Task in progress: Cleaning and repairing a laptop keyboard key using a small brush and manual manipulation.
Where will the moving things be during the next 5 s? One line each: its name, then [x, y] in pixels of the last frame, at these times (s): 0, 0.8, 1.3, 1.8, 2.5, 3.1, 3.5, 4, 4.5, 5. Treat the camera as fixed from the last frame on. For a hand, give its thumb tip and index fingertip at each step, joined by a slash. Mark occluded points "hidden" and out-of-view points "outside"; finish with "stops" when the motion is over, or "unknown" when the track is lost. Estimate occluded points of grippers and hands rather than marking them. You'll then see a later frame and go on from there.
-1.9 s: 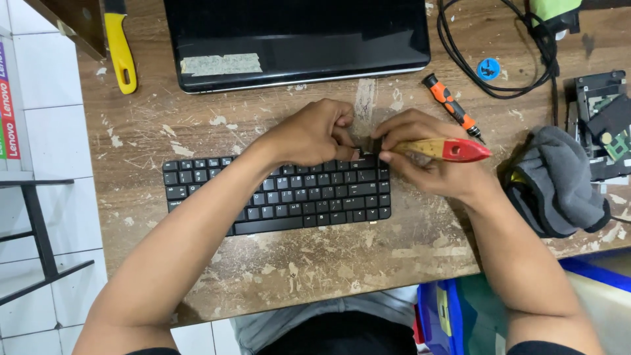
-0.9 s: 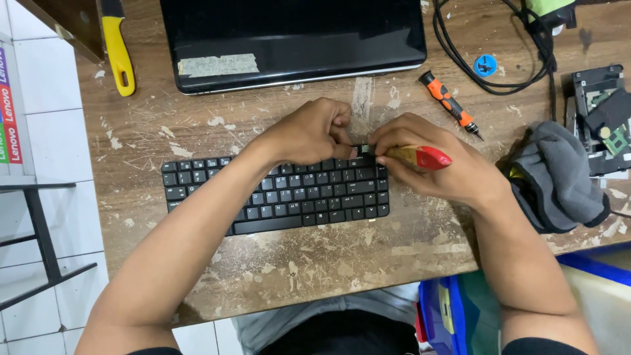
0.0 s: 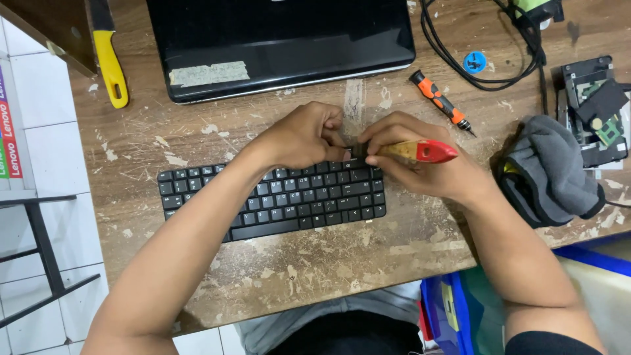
wooden brush with red handle tip: [409, 150] [414, 132] [434, 96] [428, 101] [422, 104] [466, 86] [440, 120] [440, 121] [435, 118] [448, 118]
black laptop keyboard: [273, 196] [273, 196] [255, 189] [255, 194] stops
left hand: [351, 157]/[330, 137] [346, 156]/[327, 138] [341, 146]/[330, 127] [380, 162]/[376, 131] [378, 142]/[372, 139] [386, 145]/[387, 139] [376, 134]/[379, 118] [381, 133]/[390, 110] [380, 137]/[384, 119] [382, 136]/[382, 120]
right hand: [366, 163]/[368, 155] [378, 137]/[378, 131] [400, 115]/[412, 111] [401, 121]/[411, 117] [401, 125]/[410, 121] [411, 112]/[416, 111] [394, 123]/[403, 118] [389, 120]/[400, 115] [394, 119]/[403, 115] [395, 119]/[404, 117]

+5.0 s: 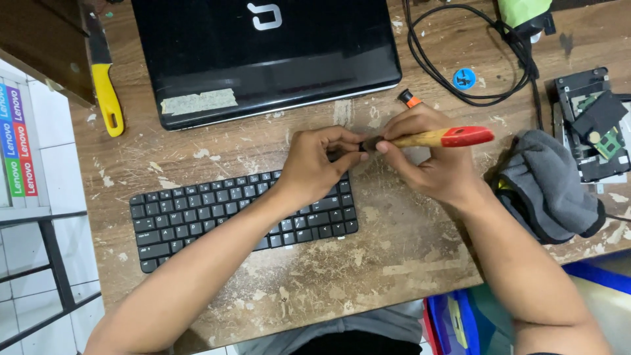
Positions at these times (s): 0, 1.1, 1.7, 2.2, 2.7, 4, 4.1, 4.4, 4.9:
wooden brush with red handle tip: [429, 139] [421, 155] [418, 146] [417, 144] [423, 144] [423, 145] [423, 140] [419, 143] [432, 144]
left hand: [367, 157]/[367, 141] [359, 158]/[368, 120] [358, 154]/[366, 131] [362, 156]/[361, 142] [362, 152]/[368, 128] [362, 155]/[361, 143] stops

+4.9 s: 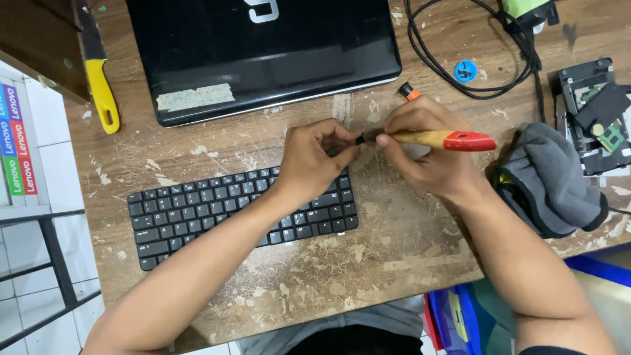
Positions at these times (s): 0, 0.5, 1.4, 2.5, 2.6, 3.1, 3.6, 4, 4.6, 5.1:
wooden brush with red handle tip: [432, 138] [421, 140] [429, 140] [416, 152] [424, 155] [412, 160] [428, 150] [430, 144] [429, 141] [443, 137]
small black keycap: [359, 140] [359, 139] [361, 138] [353, 137] [353, 135] [352, 135] [353, 129] [359, 136] [351, 132] [353, 136]
left hand: [362, 149]/[361, 139] [361, 148]/[361, 136] [362, 148]/[363, 135] [345, 146]/[333, 122] [347, 145]/[333, 122] [346, 144]/[335, 125] [352, 140]/[360, 122] [360, 146]/[359, 130] [353, 141]/[363, 121] [363, 148]/[359, 127]
right hand: [376, 132]/[383, 134] [374, 135]/[380, 136] [380, 125]/[383, 124] [374, 140]/[380, 143] [373, 141]/[376, 142] [366, 142]/[365, 145] [376, 136]/[379, 138] [379, 129]/[383, 132] [383, 122]/[389, 125] [386, 128]/[391, 126]

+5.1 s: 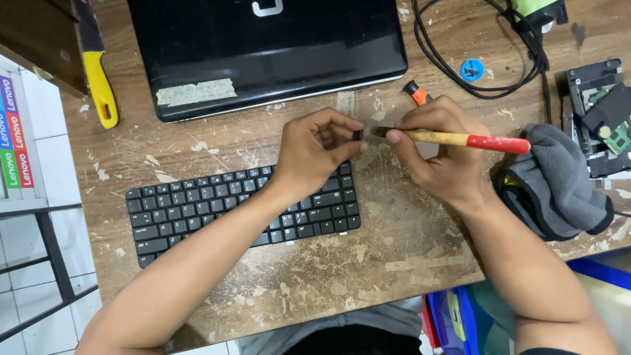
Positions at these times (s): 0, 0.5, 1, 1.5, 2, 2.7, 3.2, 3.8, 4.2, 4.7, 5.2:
wooden brush with red handle tip: [450, 138] [418, 144] [434, 107] [392, 130] [395, 118] stops
small black keycap: [357, 135] [363, 130] [362, 130] [370, 136] [377, 147] [373, 147] [362, 159] [362, 165] [356, 171] stops
black laptop keyboard: [244, 210] [244, 210] [244, 210] [244, 210] [244, 210] [240, 211] [251, 213] [270, 213] stops
left hand: [367, 147]/[363, 126] [359, 137]/[364, 121] [355, 136]/[361, 123] [362, 138]/[368, 128] [366, 147]/[370, 144] [329, 165]/[328, 137] [322, 193]/[310, 173] [344, 179]/[341, 171] [349, 174]/[347, 176] stops
right hand: [391, 127]/[397, 126] [373, 133]/[378, 135] [396, 118]/[410, 135] [394, 163]/[399, 119] [375, 165]/[367, 143] [377, 151]/[373, 142] [371, 164]/[365, 158] [366, 167]/[363, 168] [367, 172]/[363, 173] [364, 172]/[364, 168] [370, 169]/[363, 166]

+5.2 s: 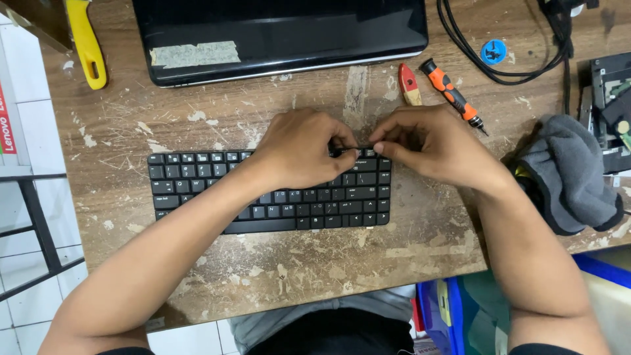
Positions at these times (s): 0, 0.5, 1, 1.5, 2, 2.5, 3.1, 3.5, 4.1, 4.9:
left hand: [355, 154]/[351, 158] [354, 153]/[351, 157] [356, 156]/[358, 161] [355, 152]/[358, 162] [354, 151]/[354, 159] [356, 154]/[353, 162] [355, 149]/[348, 152] [357, 150]/[351, 149] [351, 147]/[352, 138] [355, 154]/[352, 148]
right hand: [379, 150]/[372, 146] [375, 155]/[365, 148] [372, 156]/[364, 154] [369, 155]/[364, 157] [371, 154]/[366, 155] [369, 152]/[370, 156] [366, 145]/[365, 147] [367, 143]/[365, 145] [382, 127]/[379, 123] [372, 151]/[368, 136]

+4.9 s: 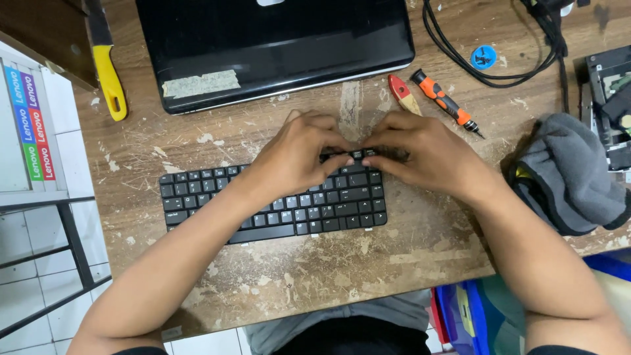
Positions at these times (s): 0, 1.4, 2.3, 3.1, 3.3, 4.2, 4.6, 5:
left hand: [351, 164]/[348, 159] [349, 162]/[348, 155] [350, 165]/[344, 161] [350, 168]/[346, 163] [351, 167]/[346, 162] [346, 169]/[344, 163] [338, 159]/[337, 162] [337, 157]/[338, 161]
right hand: [366, 160]/[362, 146] [362, 169]/[360, 161] stops

